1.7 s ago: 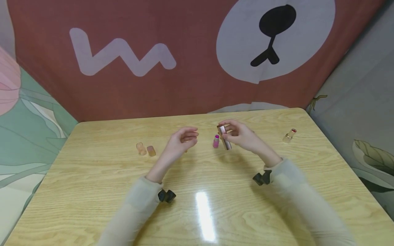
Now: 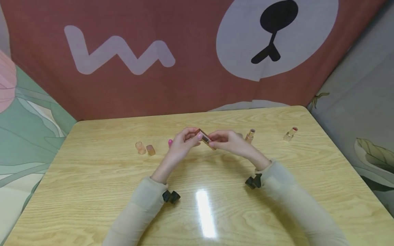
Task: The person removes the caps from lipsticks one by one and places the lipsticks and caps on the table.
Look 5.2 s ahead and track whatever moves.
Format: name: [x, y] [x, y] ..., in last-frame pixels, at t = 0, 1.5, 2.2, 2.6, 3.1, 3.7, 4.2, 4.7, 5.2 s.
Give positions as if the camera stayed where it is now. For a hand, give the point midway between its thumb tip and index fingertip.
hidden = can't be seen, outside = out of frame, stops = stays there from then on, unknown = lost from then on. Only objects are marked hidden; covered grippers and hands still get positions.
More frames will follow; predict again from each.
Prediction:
rose-gold lipstick tube: [213, 146] [212, 142] [211, 141] [214, 138] [221, 135] [235, 130] [249, 125] [259, 124] [266, 124]
rose-gold lipstick cap: [204, 137] [188, 129] [187, 131] [187, 131] [183, 133] [170, 134] [152, 136] [135, 138] [127, 142]
left hand: [202, 133] [186, 126] [186, 129] [186, 128] [183, 129] [171, 130] [154, 131] [135, 133] [127, 138]
right hand: [209, 142] [217, 145] [216, 144] [218, 142] [223, 136] [237, 131] [250, 126] [261, 123] [267, 122]

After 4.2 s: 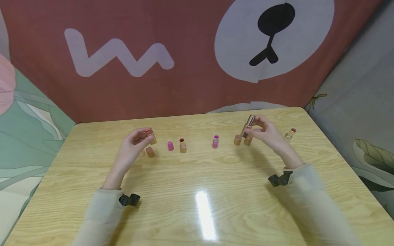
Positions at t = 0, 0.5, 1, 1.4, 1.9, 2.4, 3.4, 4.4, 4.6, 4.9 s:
rose-gold lipstick tube: [247, 126] [258, 125] [265, 126] [268, 127] [268, 130] [267, 133] stops
rose-gold lipstick cap: [151, 137] [134, 140] [126, 144] [128, 149] [129, 152] stops
left hand: [154, 132] [134, 135] [126, 140] [129, 146] [130, 148] [132, 149] stops
right hand: [249, 127] [260, 124] [266, 123] [270, 125] [271, 127] [269, 130] [269, 133] stops

